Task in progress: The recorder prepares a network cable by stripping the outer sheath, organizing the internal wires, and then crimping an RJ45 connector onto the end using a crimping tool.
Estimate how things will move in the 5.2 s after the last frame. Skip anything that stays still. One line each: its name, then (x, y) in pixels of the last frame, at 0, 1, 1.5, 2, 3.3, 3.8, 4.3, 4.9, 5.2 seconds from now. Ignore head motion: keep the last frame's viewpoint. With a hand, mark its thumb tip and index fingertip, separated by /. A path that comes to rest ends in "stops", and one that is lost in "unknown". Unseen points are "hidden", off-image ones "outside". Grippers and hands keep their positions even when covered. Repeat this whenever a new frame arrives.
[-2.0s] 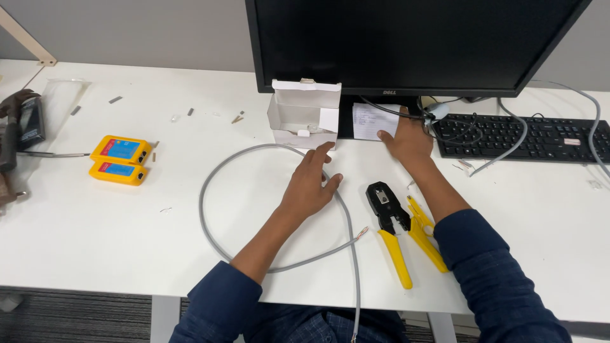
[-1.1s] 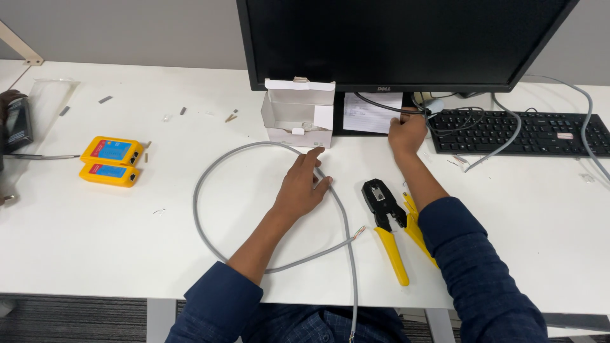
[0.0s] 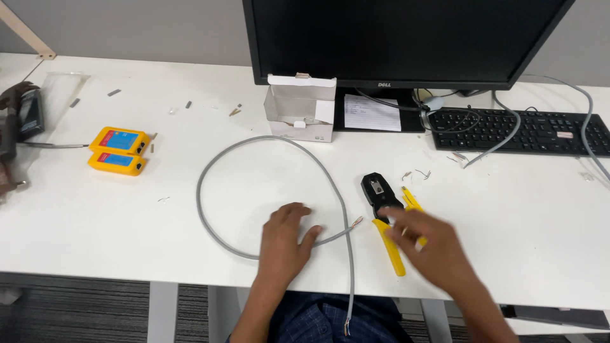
grey network cable: (221, 154) (228, 149) (221, 149) (212, 152) (205, 154) (206, 155) (216, 150) (203, 157) (196, 158)
black crimping tool with yellow handles: (387, 208) (387, 208) (387, 208) (387, 208) (387, 208) (387, 208) (387, 208) (406, 204) (403, 204)
left hand: (319, 228)/(308, 212) (354, 229)/(351, 210) (345, 221)/(346, 216) (342, 230)/(341, 223) (349, 237)/(349, 232) (345, 231)/(343, 229) (358, 236)/(343, 213) (355, 235)/(350, 215) (353, 235)/(332, 200)
right hand: (388, 234)/(380, 212) (347, 278)/(349, 260) (357, 276)/(358, 260) (374, 240)/(376, 229) (354, 238)/(354, 230) (357, 232)/(355, 232) (374, 222)/(364, 206) (397, 226)/(418, 186) (402, 238)/(433, 183)

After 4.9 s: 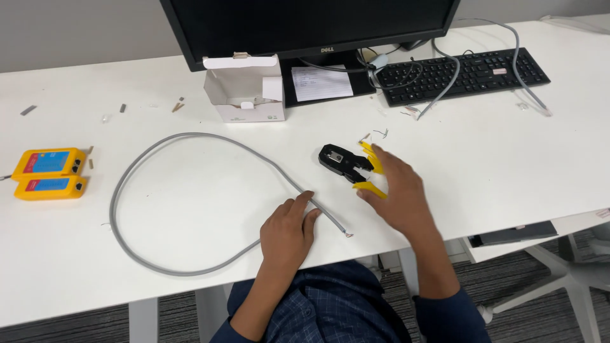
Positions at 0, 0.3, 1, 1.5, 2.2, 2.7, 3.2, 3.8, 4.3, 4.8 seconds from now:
grey network cable: (138, 160) (130, 163) (136, 163) (138, 159) (175, 141) (186, 142) (276, 5) (192, 26) (154, 134) (147, 197)
black crimping tool with yellow handles: (360, 171) (358, 172) (382, 162) (342, 177) (334, 172) stops
left hand: (317, 211)/(309, 192) (315, 211)/(288, 181) (311, 199)/(307, 200) (327, 218)/(327, 210) (164, 341)/(179, 332) outside (230, 278)/(241, 303) (339, 281)/(308, 277) outside/(338, 340) (359, 288)/(380, 255)
right hand: (357, 194)/(370, 152) (364, 205)/(384, 147) (397, 189)/(385, 166) (349, 205)/(370, 169) (340, 223)/(348, 205) (350, 218)/(361, 216) (422, 172)/(405, 167) (367, 157)/(351, 154) (352, 126)/(344, 119) (319, 125)/(312, 116)

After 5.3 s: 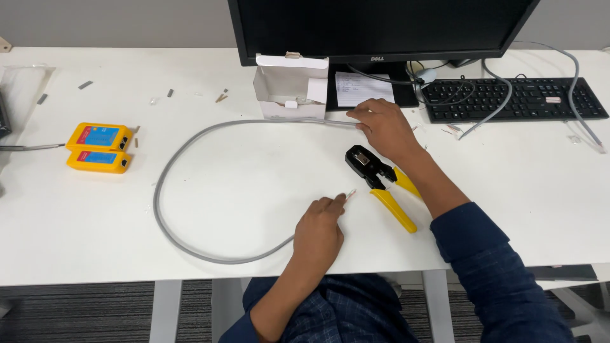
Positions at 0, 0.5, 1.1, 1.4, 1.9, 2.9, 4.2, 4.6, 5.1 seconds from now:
grey network cable: (170, 165) (176, 158) (175, 151) (174, 152) (173, 151) (174, 154) (173, 153) (176, 150) (182, 149)
black crimping tool with yellow handles: (380, 178) (380, 178) (380, 178) (380, 178) (380, 178) (375, 187) (373, 199) stops
left hand: (330, 219)/(343, 195) (341, 206)/(344, 199) (348, 212)/(354, 202) (346, 212)/(352, 203) (345, 214)/(352, 205) (340, 206)/(342, 199) (334, 215)/(347, 200) (350, 224)/(355, 212) (353, 225)/(360, 204)
right hand: (355, 127)/(348, 114) (368, 187)/(360, 170) (366, 202)/(360, 194) (365, 206)/(362, 196) (361, 208)/(362, 209) (375, 213)/(405, 179) (389, 240)/(354, 204) (391, 234)/(355, 199) (386, 237)/(360, 212)

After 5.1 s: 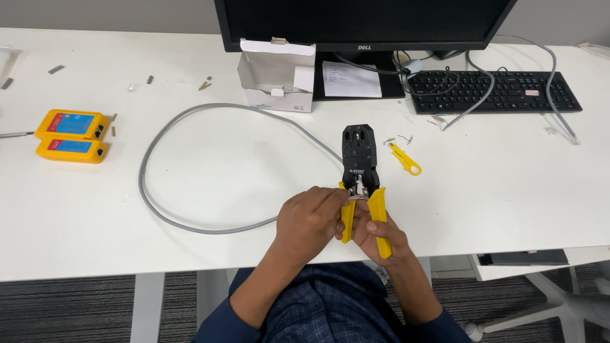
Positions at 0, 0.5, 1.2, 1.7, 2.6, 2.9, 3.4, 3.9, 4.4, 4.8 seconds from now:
left hand: (339, 214)/(346, 193) (336, 209)/(344, 191) (339, 210)/(346, 194) (342, 204)/(348, 194) (346, 197)/(348, 188) stops
right hand: (372, 226)/(346, 202) (371, 226)/(345, 200) (355, 231)/(341, 206) (352, 225)/(343, 204) (353, 221)/(346, 180) (354, 221)/(346, 179) (355, 221)/(347, 182) (354, 220)/(347, 182) (355, 220)/(349, 191) (354, 220)/(346, 184)

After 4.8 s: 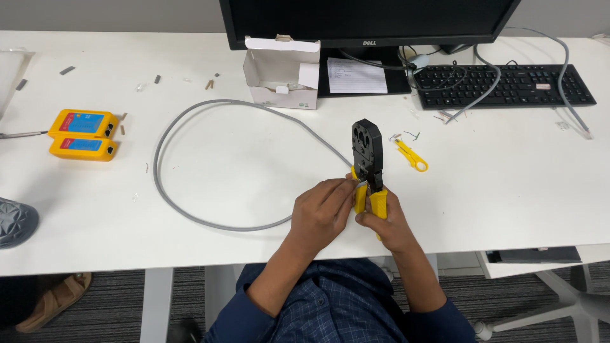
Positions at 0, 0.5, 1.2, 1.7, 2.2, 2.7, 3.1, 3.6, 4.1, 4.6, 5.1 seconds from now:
left hand: (351, 191)/(353, 181) (351, 192)/(353, 180) (348, 193)/(346, 189) (345, 196)/(341, 197) (353, 196)/(349, 191) (353, 195)/(346, 199) (353, 197)/(346, 201) (348, 204)/(345, 201) (349, 205)/(344, 204) (347, 206)/(344, 204) (352, 199)/(345, 202)
right hand: (360, 218)/(351, 182) (360, 218)/(354, 189) (372, 215)/(357, 197) (375, 218)/(357, 200) (378, 216)/(356, 201) (375, 218)/(356, 205) (367, 215)/(355, 206) (358, 209)/(355, 211) (356, 210)/(354, 207) (355, 214)/(354, 207) (353, 225)/(359, 214)

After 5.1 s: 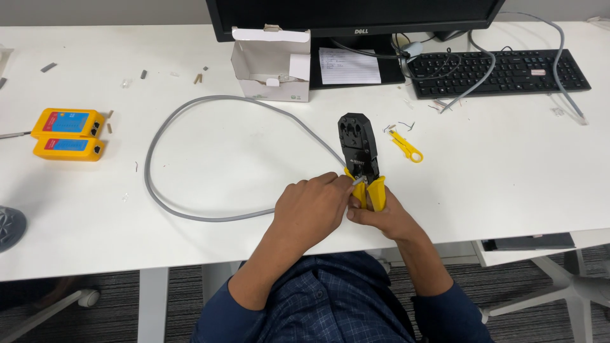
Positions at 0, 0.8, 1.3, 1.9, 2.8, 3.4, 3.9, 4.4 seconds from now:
right hand: (349, 216)/(355, 205) (363, 209)/(349, 198) (354, 212)/(350, 199) (357, 202)/(351, 196) (361, 207)/(350, 194) (354, 209)/(350, 199) stops

